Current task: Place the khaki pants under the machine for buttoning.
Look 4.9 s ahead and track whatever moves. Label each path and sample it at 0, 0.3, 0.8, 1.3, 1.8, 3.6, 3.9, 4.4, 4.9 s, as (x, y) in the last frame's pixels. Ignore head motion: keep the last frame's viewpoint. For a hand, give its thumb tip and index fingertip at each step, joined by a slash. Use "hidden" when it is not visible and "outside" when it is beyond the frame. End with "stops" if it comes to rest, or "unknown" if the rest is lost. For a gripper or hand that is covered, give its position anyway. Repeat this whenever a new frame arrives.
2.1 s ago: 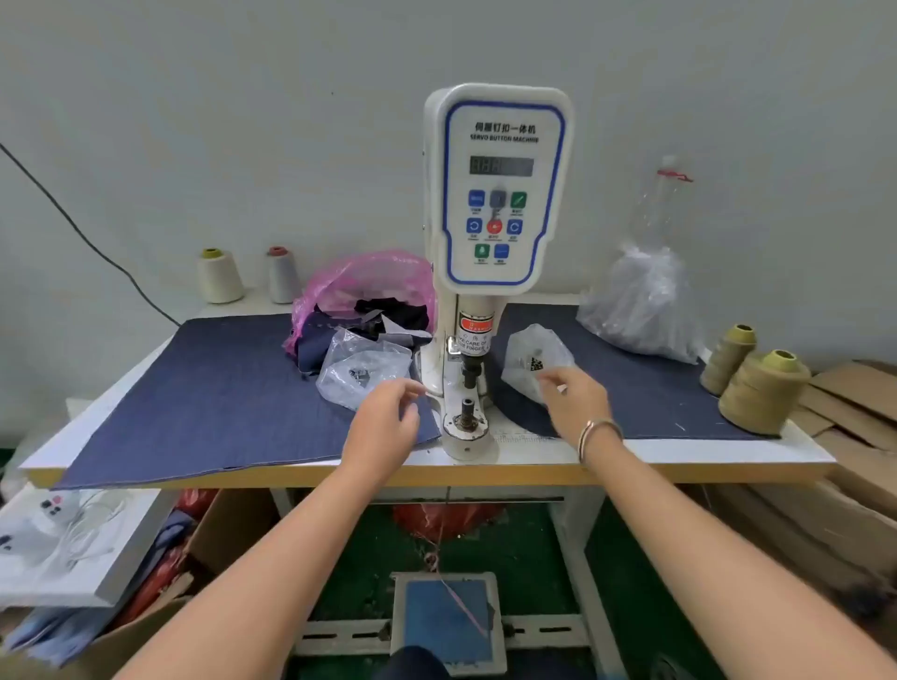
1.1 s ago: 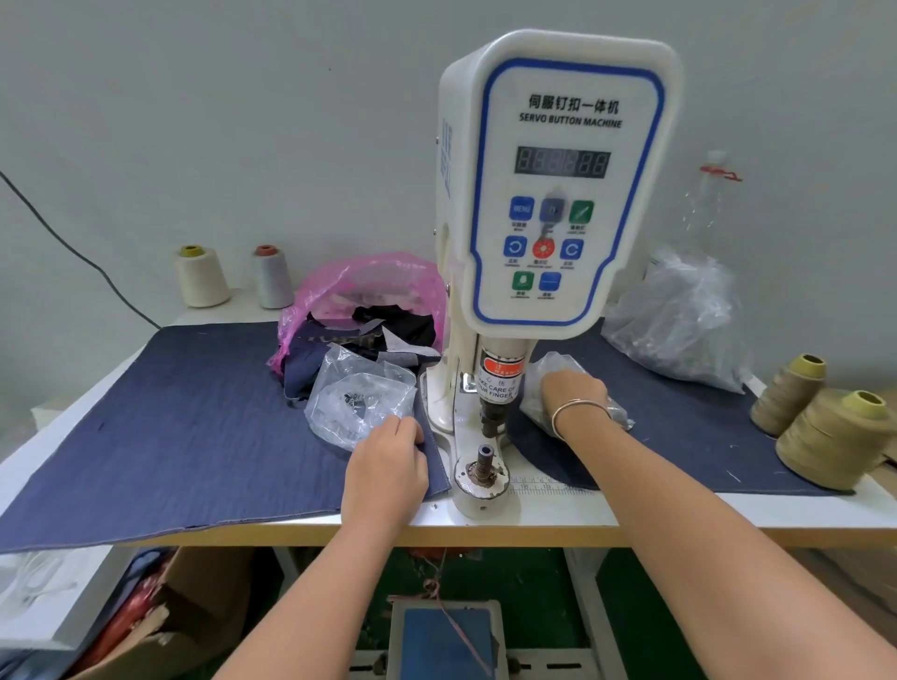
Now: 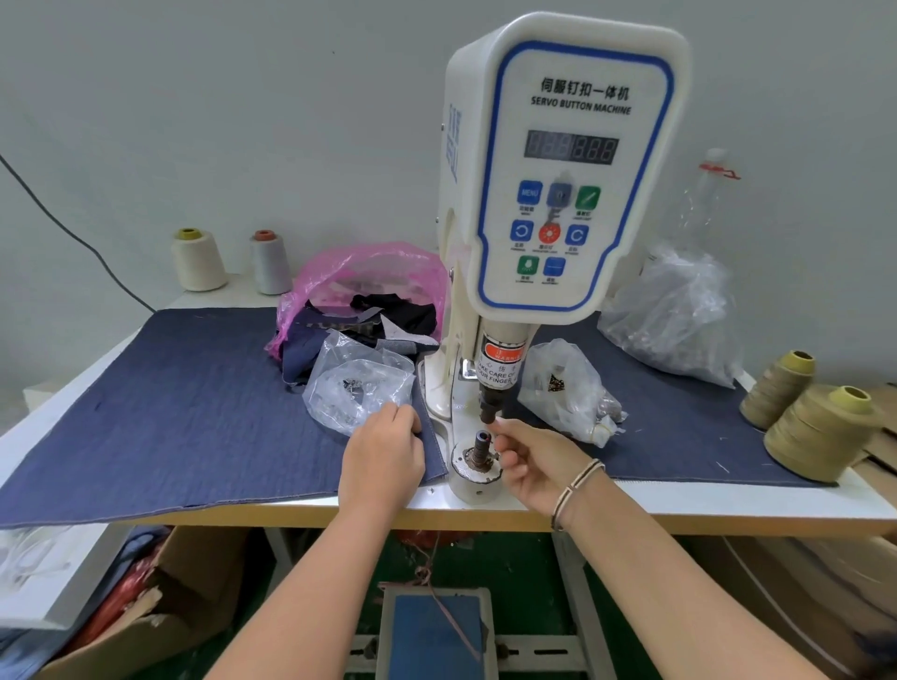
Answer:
left hand: (409, 430)/(413, 430) (409, 429)/(413, 429) (356, 386)/(367, 382) (331, 387)/(338, 399) (347, 381)/(343, 388) unknown
right hand: (484, 425)/(483, 434) (491, 425)/(480, 426) (530, 414)/(517, 413) stops

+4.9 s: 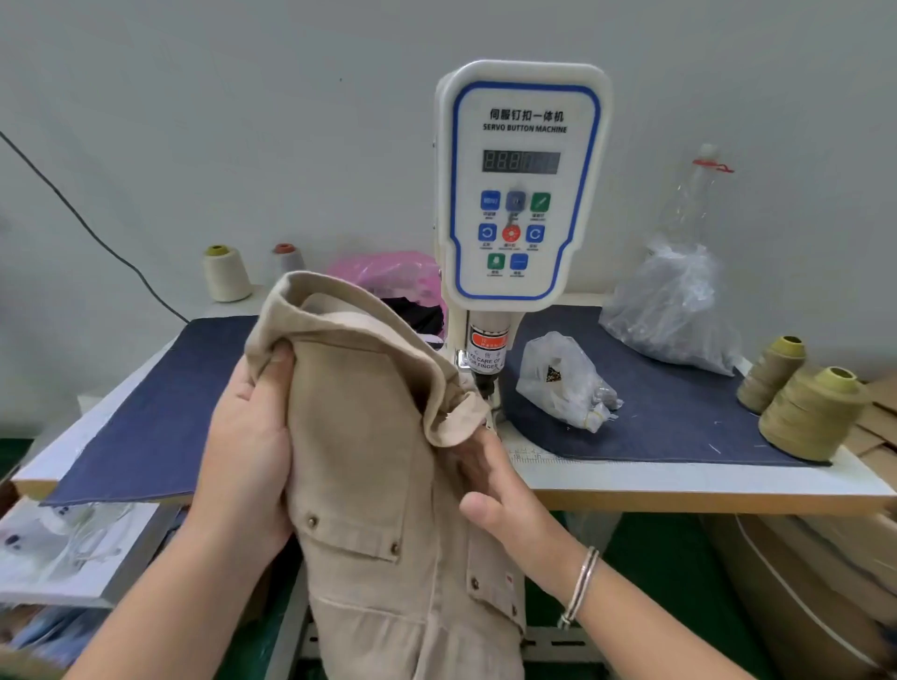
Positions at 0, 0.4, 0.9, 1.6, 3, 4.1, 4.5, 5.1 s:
khaki pants: hidden (408, 488) (401, 499) (457, 527) (493, 568) (481, 519) stops

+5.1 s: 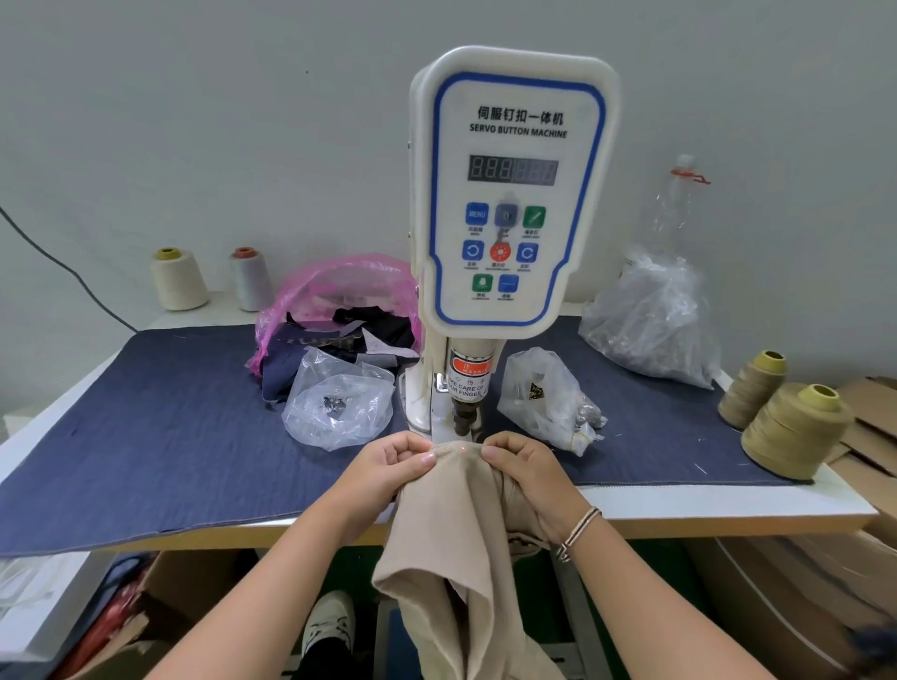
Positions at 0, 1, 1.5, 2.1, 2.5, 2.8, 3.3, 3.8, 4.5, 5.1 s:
khaki pants: (457, 554) (454, 561) (458, 587) (385, 546) (384, 546) (384, 549) (382, 550) (383, 555) (385, 555) (378, 556)
left hand: (438, 457)/(442, 458) (436, 461)/(434, 455) (442, 516)/(442, 503) (338, 440)/(350, 445) (334, 439)/(354, 446) stops
right hand: (479, 452)/(475, 455) (479, 451)/(475, 453) (489, 487)/(488, 486) (543, 397)/(533, 404) (535, 401)/(538, 403) (536, 424)/(544, 422) (554, 395)/(550, 398) (469, 433)/(476, 443) (470, 428)/(461, 428) (342, 389)/(330, 396)

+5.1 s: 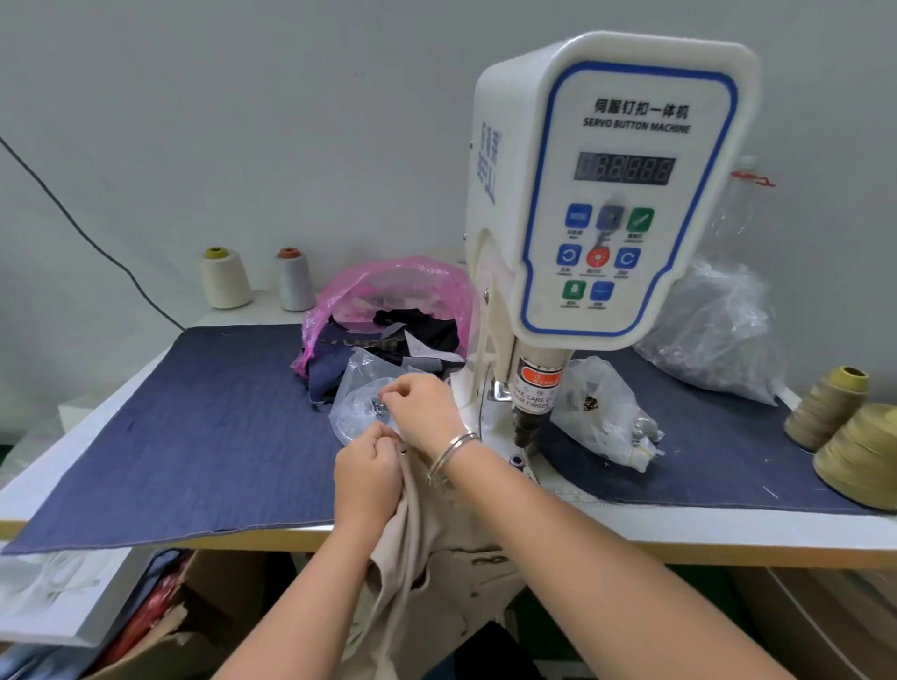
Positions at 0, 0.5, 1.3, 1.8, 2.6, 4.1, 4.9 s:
khaki pants: (428, 568) (429, 560) (428, 570) (427, 570) (412, 558) (419, 591) (533, 589)
left hand: (379, 441)/(402, 453) (379, 444)/(388, 463) (378, 440)/(400, 453) (377, 442)/(401, 453) (371, 429)/(377, 433) (497, 514)/(483, 518) (485, 492)/(476, 508)
right hand: (393, 394)/(379, 400) (393, 391)/(388, 384) (484, 483)/(485, 485) (513, 452)/(513, 453) (517, 518)/(511, 516) (521, 469)/(524, 452) (536, 468)/(523, 485)

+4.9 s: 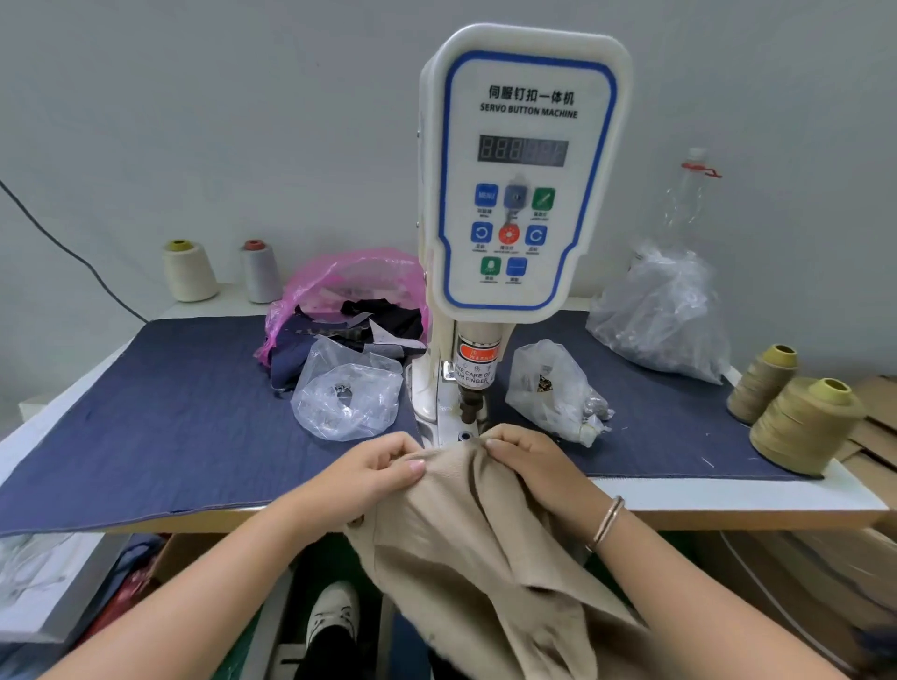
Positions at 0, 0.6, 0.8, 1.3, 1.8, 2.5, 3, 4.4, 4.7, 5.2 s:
khaki pants: (476, 554) (474, 540) (474, 542) (474, 540) (474, 550) (418, 563) (328, 552) (352, 548) stops
left hand: (432, 466)/(423, 481) (437, 443)/(429, 457) (442, 447)/(437, 459) (436, 449)/(438, 456) (437, 457)/(434, 462) (344, 413)/(344, 384) (305, 384)/(326, 363) (350, 442)/(342, 455) stops
right hand: (484, 443)/(471, 459) (492, 435)/(480, 442) (495, 436)/(483, 441) (494, 437)/(481, 442) (489, 451)/(482, 460) (453, 490)/(446, 502) (397, 497)/(377, 490) (540, 395)/(541, 396) (535, 406)/(539, 404) (545, 375)/(546, 382)

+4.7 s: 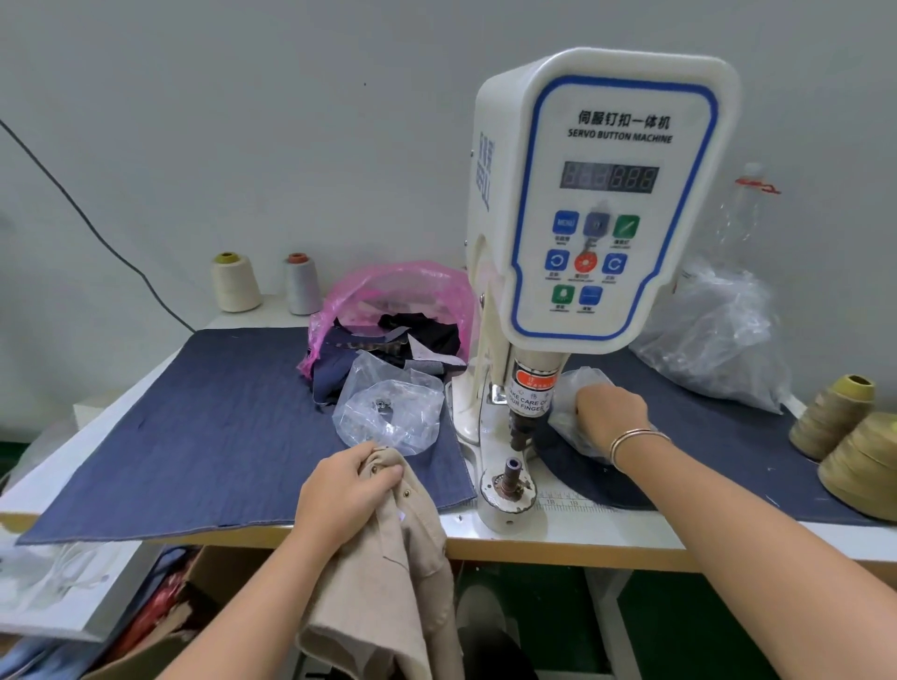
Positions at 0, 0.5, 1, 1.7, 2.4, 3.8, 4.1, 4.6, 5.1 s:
khaki pants: (385, 575) (387, 573) (389, 576) (389, 581) (390, 581) (391, 557) (391, 557) (391, 566) (388, 569)
right hand: (581, 432)/(584, 428) (592, 398)/(591, 406) (557, 428)/(553, 435) (518, 451)/(517, 459) (516, 450)/(501, 456) (387, 387)/(386, 386) (387, 390)/(379, 389) (387, 398)/(394, 399) (377, 405)/(371, 398)

